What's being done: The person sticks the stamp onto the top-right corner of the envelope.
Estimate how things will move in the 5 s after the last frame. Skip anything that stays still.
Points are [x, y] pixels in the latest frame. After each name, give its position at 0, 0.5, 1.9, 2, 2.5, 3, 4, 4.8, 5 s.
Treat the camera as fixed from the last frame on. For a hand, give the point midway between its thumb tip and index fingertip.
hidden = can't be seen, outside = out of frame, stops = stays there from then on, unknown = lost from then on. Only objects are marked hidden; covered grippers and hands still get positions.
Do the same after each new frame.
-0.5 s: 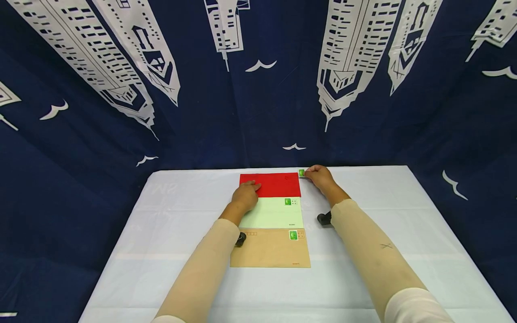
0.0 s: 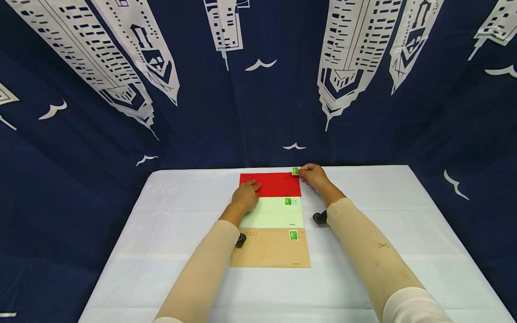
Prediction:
green postage stamp with white border: [296, 170] [291, 173] [287, 175] stops

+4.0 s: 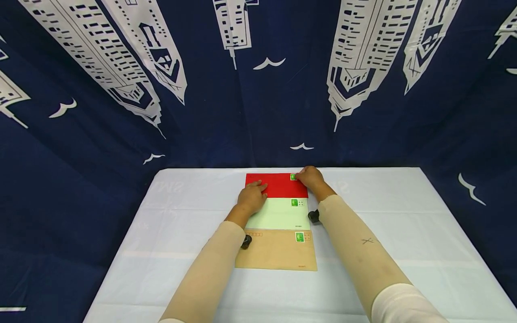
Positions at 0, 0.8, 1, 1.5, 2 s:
right hand: [305, 177] [308, 173] [309, 172] [315, 170] [319, 169]

